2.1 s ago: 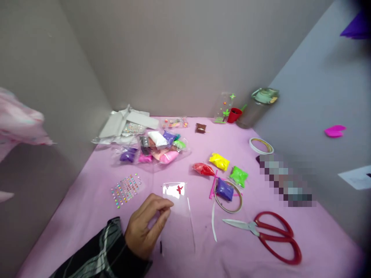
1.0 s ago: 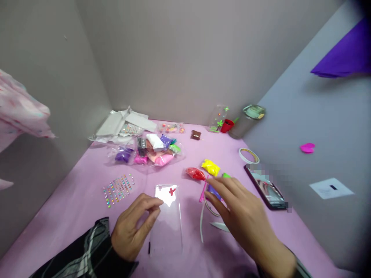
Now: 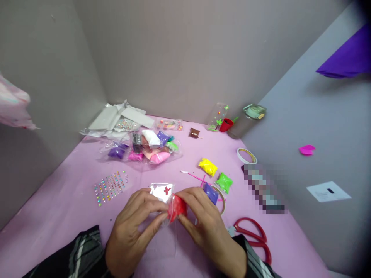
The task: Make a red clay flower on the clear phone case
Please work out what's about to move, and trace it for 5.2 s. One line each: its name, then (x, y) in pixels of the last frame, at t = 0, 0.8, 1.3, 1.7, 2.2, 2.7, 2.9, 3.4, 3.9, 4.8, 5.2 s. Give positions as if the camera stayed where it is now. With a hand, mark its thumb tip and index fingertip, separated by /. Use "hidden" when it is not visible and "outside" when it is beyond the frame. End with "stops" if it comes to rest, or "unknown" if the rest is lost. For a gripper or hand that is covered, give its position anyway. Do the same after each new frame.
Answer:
bag of red clay: (177, 207) (176, 206) (174, 209) (176, 210) (199, 178) (197, 172) stops
small piece of red clay: hidden hidden hidden (161, 210) (158, 205) (152, 210) (154, 212) (160, 217) (166, 221) hidden hidden
left hand: (163, 210)/(170, 214) (163, 208)/(170, 205) (160, 209)/(167, 216) (153, 205)/(153, 212) (159, 199)/(156, 207) (158, 197)/(149, 218) (164, 204)/(159, 213) (164, 213)/(157, 223) (167, 221)/(164, 217) (156, 202)/(159, 199) (159, 208)/(161, 217)
right hand: (179, 210)/(174, 199) (182, 208)/(174, 197) (180, 208)/(172, 199) (174, 215)/(171, 207) (199, 184)/(198, 171) (181, 205)/(177, 197) (169, 220)/(163, 213) (166, 226)/(169, 232) (164, 236)/(163, 212) (167, 226)/(162, 220) (163, 225)/(163, 232)

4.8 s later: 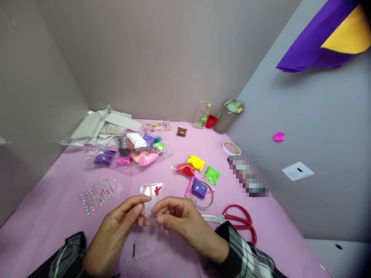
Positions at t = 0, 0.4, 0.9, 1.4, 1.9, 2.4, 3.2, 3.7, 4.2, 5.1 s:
small piece of red clay: hidden hidden (150, 217) hidden hidden hidden (153, 216) (163, 191) stops
clear phone case: (152, 224) (152, 224) (152, 224) (152, 224) (152, 224) (152, 224) (152, 224) (152, 211) (154, 195) (156, 195)
left hand: (143, 202)/(148, 200) (147, 207)/(151, 216) (152, 214)/(148, 219) (151, 211)/(151, 218) (146, 205)/(146, 221) (151, 211)/(147, 220) (148, 210)/(147, 228) (146, 213)/(152, 215) stops
right hand: (154, 222)/(150, 217) (151, 222)/(152, 229) (154, 220)/(156, 227) (152, 225)/(152, 219) (162, 213)/(161, 219) (156, 221)/(157, 215) (155, 217)/(154, 221) (165, 192)/(163, 193) stops

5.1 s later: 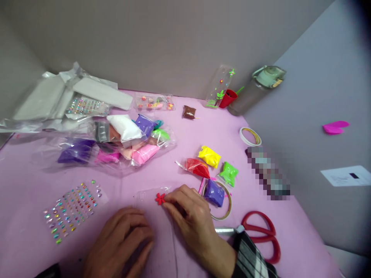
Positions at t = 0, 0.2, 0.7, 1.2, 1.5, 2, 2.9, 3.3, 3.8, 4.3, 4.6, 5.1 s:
clear phone case: (159, 233) (160, 233) (159, 233) (161, 234) (162, 244) (164, 248) (163, 248) (163, 248) (163, 256) (162, 255) (163, 258) (160, 266)
left hand: (147, 239)/(153, 238) (146, 239)/(152, 236) (147, 241)/(152, 237) (146, 243)/(153, 240) (145, 239)/(150, 229) (156, 217)/(164, 200) (158, 213)/(164, 205) (158, 216)/(162, 199) (154, 223)/(158, 207) (153, 221)/(158, 215) (152, 224)/(156, 212) (150, 227)/(154, 211)
right hand: (165, 202)/(164, 204) (165, 202)/(166, 207) (166, 204)/(165, 207) (165, 204)/(166, 202) (166, 215)/(170, 206) (163, 218)/(168, 212) (164, 214)/(166, 209) (163, 221)/(166, 208) (164, 227)/(165, 215) (161, 226)/(161, 217) (167, 227)/(166, 229) (214, 237)/(208, 249)

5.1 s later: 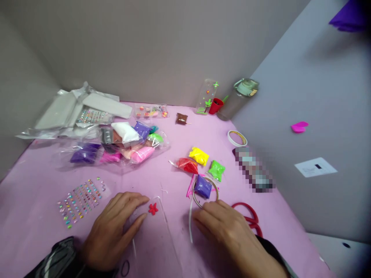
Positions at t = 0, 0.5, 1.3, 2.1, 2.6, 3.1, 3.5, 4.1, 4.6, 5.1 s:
pink sculpting tool: (191, 186) (188, 194) (167, 193) (159, 208) (156, 208) (173, 204) (171, 205) (172, 210) stops
left hand: (146, 213)/(150, 201) (146, 213)/(149, 202) (142, 212)/(147, 200) (132, 208)/(134, 212) (131, 211)/(132, 211) (155, 222)/(152, 201) stops
right hand: (199, 220)/(195, 230) (193, 189)/(191, 196) (173, 193)/(173, 199) (165, 221)/(160, 198) (166, 214)/(167, 210) (168, 206)/(166, 209) (165, 208)/(161, 212) (166, 211)/(159, 216) (161, 214)/(158, 214) (162, 212)/(156, 214)

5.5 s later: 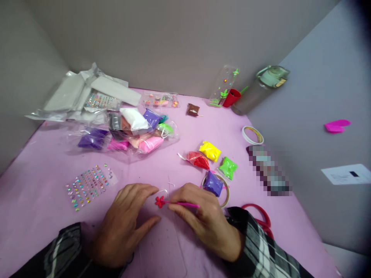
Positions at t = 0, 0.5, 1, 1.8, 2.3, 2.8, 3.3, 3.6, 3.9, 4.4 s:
pink sculpting tool: (183, 204) (181, 204) (181, 207) (181, 210) (182, 201) (180, 202) (178, 203) (177, 204) (189, 189) (168, 198)
left hand: (158, 212)/(158, 192) (158, 213)/(158, 193) (159, 214)/(158, 193) (160, 211)/(159, 193) (161, 213)/(159, 194) (163, 209)/(162, 195) (164, 206)/(164, 196) stops
right hand: (170, 206)/(167, 206) (172, 207)/(168, 207) (171, 207)/(167, 210) (170, 210)/(166, 210) (172, 204)/(166, 203) (171, 204)/(166, 203) (169, 206)/(164, 204) (167, 207)/(163, 205) (180, 196)/(177, 203) (168, 203)/(165, 202)

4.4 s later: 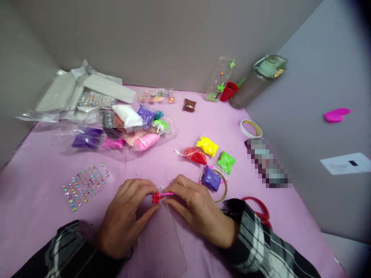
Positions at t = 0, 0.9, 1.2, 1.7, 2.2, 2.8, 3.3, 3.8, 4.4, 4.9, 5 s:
left hand: (160, 202)/(160, 194) (159, 205)/(158, 192) (154, 202)/(157, 195) (152, 199)/(156, 191) (149, 196)/(156, 195) (149, 195)/(155, 194) (150, 195)/(155, 195) (152, 195)/(154, 194) (150, 203)/(150, 203) (151, 203)/(153, 200) (151, 202)/(154, 200)
right hand: (165, 199)/(162, 199) (161, 200)/(159, 200) (164, 195)/(158, 195) (162, 193)/(156, 194) (161, 195)/(156, 198) (162, 194)/(155, 196) (161, 194)/(156, 197) (158, 194)/(155, 194) (159, 205)/(165, 205) (159, 206)/(167, 207) (160, 207)/(167, 207)

